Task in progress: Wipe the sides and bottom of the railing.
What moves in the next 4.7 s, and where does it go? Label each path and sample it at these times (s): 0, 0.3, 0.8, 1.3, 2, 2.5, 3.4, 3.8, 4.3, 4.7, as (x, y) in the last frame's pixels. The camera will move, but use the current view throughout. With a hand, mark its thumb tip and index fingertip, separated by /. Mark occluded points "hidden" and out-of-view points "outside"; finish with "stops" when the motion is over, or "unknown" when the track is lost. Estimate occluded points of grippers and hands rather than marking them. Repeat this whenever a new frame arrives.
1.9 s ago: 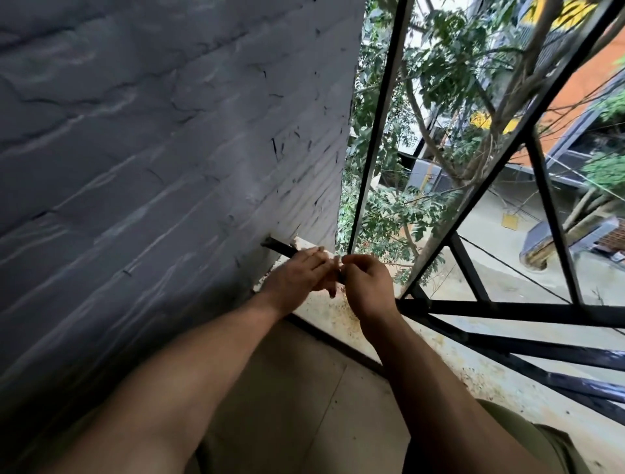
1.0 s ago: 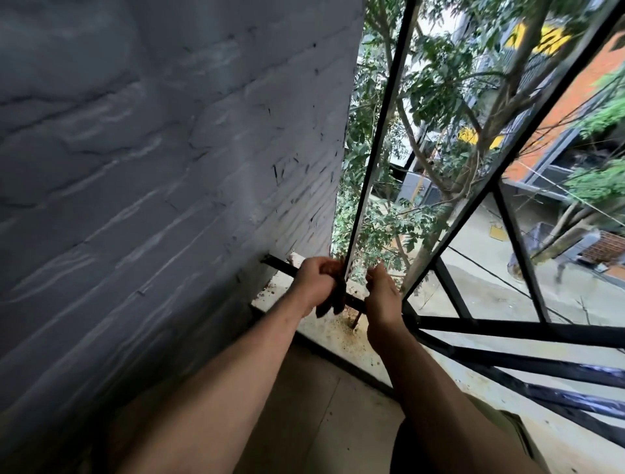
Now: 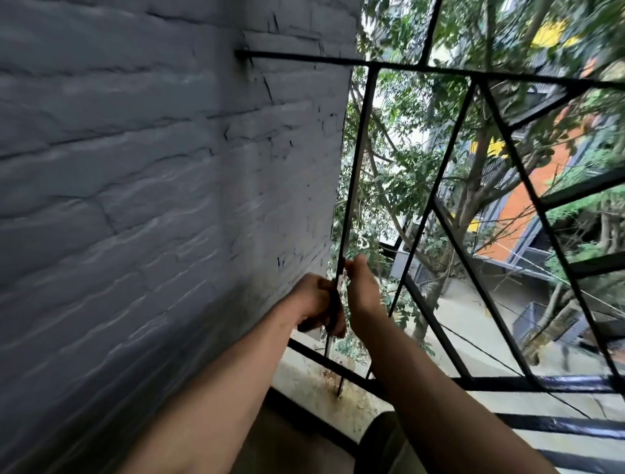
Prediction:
reddish-brown cleaning cloth: (330, 315) (333, 287) (339, 220) (344, 212) (351, 195) (379, 166) (419, 187) (411, 221) (389, 262) (388, 275)
left hand: (325, 292)/(339, 294) (333, 274)/(343, 277) (331, 220)/(349, 215) (337, 197)/(357, 194) (354, 168)/(355, 171) (388, 168)/(382, 145) (415, 210)/(426, 183) (407, 246)/(418, 221) (400, 278)/(394, 248) (397, 294)/(392, 266)
right hand: (364, 254)/(338, 262) (372, 230)/(358, 237) (379, 193)/(353, 204) (385, 174)/(362, 187) (382, 172)/(352, 186) (388, 194)/(371, 188) (422, 241)/(437, 199) (403, 322)/(414, 268) (419, 319)/(411, 281) (403, 332)/(413, 289)

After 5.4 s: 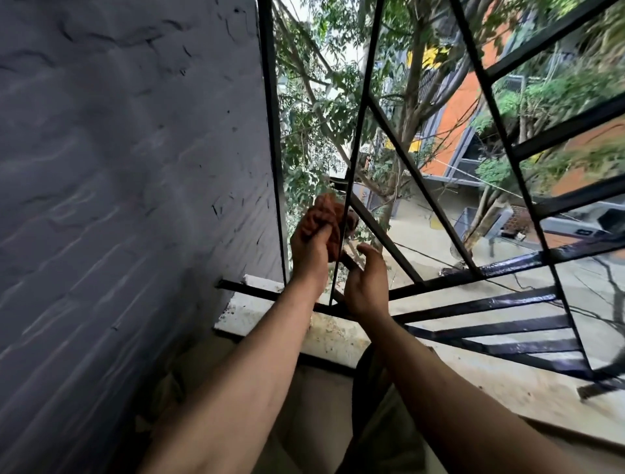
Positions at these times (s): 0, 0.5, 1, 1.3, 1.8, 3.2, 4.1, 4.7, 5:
reddish-brown cleaning cloth: (328, 221) (326, 279) (325, 282) (328, 297) (332, 302) (399, 316) (484, 306) (460, 318) (435, 316)
left hand: (333, 238)/(335, 226) (335, 281)/(335, 275) (333, 294)/(331, 283) (325, 302)/(331, 295) (321, 310)/(332, 294) (337, 306)/(342, 295) (416, 337)/(423, 298) (411, 336)/(421, 303) (407, 329)/(414, 300)
right hand: (357, 275)/(356, 252) (354, 286)/(352, 262) (356, 274)/(358, 258) (343, 265)/(344, 254) (380, 278)/(383, 266) (388, 330)/(389, 322) (479, 318)/(478, 307) (474, 326)/(472, 317) (429, 332)/(430, 311)

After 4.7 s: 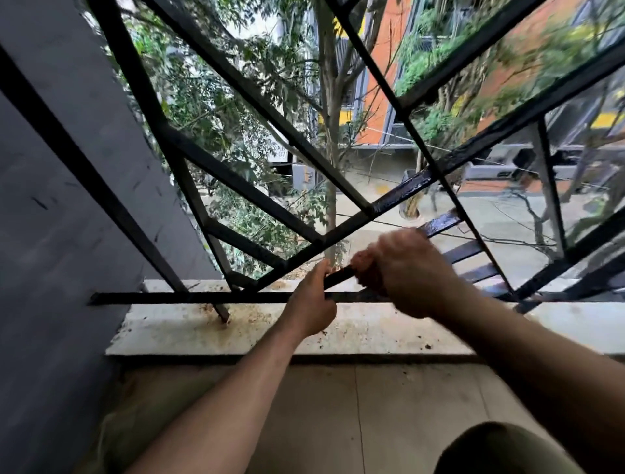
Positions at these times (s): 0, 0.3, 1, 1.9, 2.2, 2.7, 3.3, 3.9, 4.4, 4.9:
reddish-brown cleaning cloth: (369, 269) (349, 273) (272, 295) (212, 275) (220, 280) (271, 276) (285, 273) (278, 238) (242, 251) (173, 174)
left hand: (324, 302)/(332, 262) (320, 296)/(325, 261) (228, 291)/(226, 299) (197, 259)/(220, 271) (194, 255)/(220, 267) (207, 245)/(230, 261) (204, 244)/(229, 257) (198, 227)/(224, 227) (207, 236)/(239, 234) (220, 256)/(239, 250)
right hand: (385, 274)/(382, 264) (343, 293)/(343, 269) (266, 294)/(261, 294) (213, 284)/(208, 260) (225, 295)/(226, 269) (279, 298)/(281, 292) (260, 292)/(270, 275) (281, 268)/(280, 232) (232, 256)/(220, 250) (167, 207)/(170, 184)

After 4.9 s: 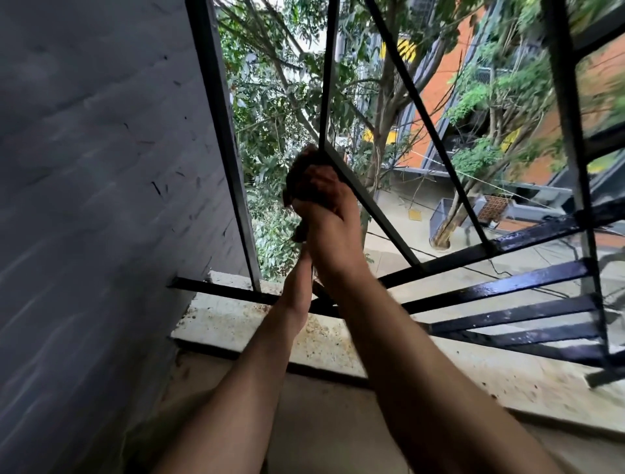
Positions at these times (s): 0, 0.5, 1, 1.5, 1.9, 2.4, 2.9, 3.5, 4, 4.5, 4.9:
reddish-brown cleaning cloth: (311, 183) (321, 251) (419, 268) (415, 276) (344, 281) (338, 250) (362, 304) (308, 295) (297, 304) (322, 299) (321, 290)
left hand: (311, 264)/(327, 260) (306, 238)/(340, 244) (305, 239)/(335, 268) (307, 236)/(336, 262) (310, 241)/(344, 257) (298, 240)/(329, 244) (289, 246)/(305, 261) (266, 247)/(285, 264) (275, 241)/(294, 257) (296, 237)/(322, 257) (290, 237)/(316, 253)
right hand: (298, 213)/(304, 192) (311, 264)/(326, 227) (388, 297)/(396, 281) (376, 275)/(382, 249) (343, 270)/(345, 274) (313, 243)/(309, 235) (354, 309)/(382, 289) (291, 320)/(302, 319) (309, 326)/(308, 317) (316, 313)/(324, 288) (299, 307)/(306, 284)

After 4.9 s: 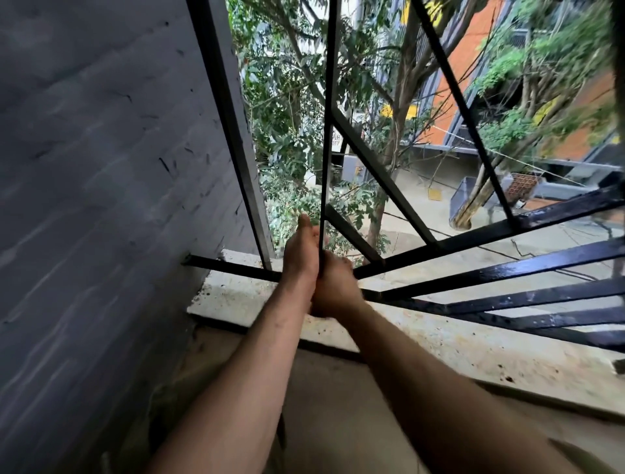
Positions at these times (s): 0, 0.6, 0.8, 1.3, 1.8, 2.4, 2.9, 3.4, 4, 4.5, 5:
reddish-brown cleaning cloth: (332, 269) (336, 272) (367, 324) (348, 307) (361, 242) (321, 163) (396, 245) (465, 226) (331, 69) (419, 33) outside
left hand: (300, 214)/(327, 230) (308, 212)/(334, 226) (310, 214)/(339, 228) (313, 214)/(343, 233) (322, 219)/(346, 239) (321, 230)/(339, 232) (318, 183)/(346, 207) (323, 187)/(337, 200) (313, 137)/(347, 139) unknown
right hand: (309, 285)/(317, 262) (329, 301)/(338, 259) (363, 337)/(348, 306) (359, 316)/(357, 296) (352, 251)/(356, 235) (314, 195)/(317, 163) (372, 276)/(371, 250) (426, 258)/(423, 246) (351, 127)/(336, 75) unknown

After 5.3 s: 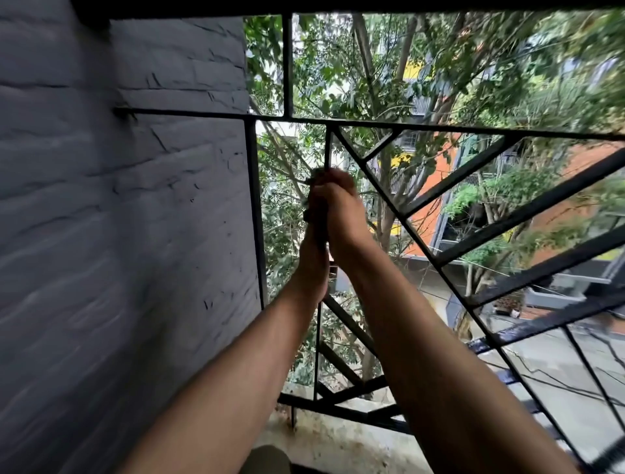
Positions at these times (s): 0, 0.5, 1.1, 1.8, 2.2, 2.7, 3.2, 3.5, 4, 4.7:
reddish-brown cleaning cloth: (324, 193) (305, 149) (325, 231) (350, 280) (374, 308) (406, 345) (504, 358) (493, 360) (480, 354) (471, 355)
left hand: (301, 230)/(317, 228) (324, 243)/(331, 234) (325, 227)/(341, 224) (321, 227)/(338, 234) (345, 278)/(322, 251) (375, 318)/(374, 292) (400, 299)/(403, 302) (399, 299)/(410, 309) (399, 300)/(411, 311) (409, 316)/(412, 316)
right hand: (318, 217)/(309, 198) (312, 166)/(305, 165) (326, 242)/(306, 227) (353, 300)/(359, 288) (378, 327)/(378, 311) (407, 353)/(403, 340) (468, 368)/(454, 342) (449, 371)/(450, 362) (465, 385)/(465, 364) (446, 384)/(434, 366)

